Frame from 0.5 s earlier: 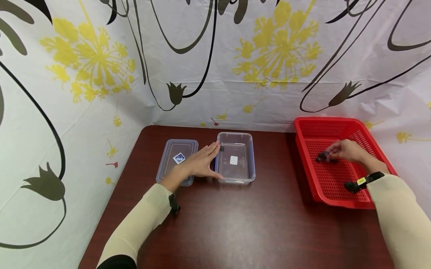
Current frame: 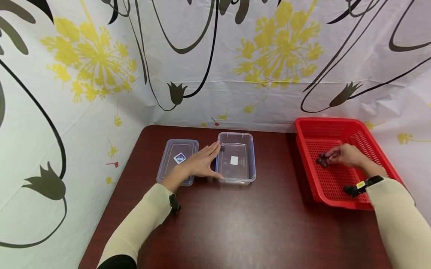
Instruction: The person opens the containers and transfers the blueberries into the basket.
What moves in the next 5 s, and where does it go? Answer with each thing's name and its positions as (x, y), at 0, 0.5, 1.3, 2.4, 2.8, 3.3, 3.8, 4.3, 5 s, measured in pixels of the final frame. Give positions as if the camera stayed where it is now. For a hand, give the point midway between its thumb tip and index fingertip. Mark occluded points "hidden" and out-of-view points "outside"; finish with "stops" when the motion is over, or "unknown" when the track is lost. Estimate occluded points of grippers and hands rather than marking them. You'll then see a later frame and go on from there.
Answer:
blueberry: (323, 157) (320, 174) stops
blueberry: (222, 149) (222, 149) (222, 149) (222, 149) (224, 150) (224, 150) (229, 148) (253, 140) (302, 140)
right hand: (331, 160) (319, 145) (260, 139) (229, 148) (227, 148) (227, 149) (234, 148) (259, 142) (307, 142)

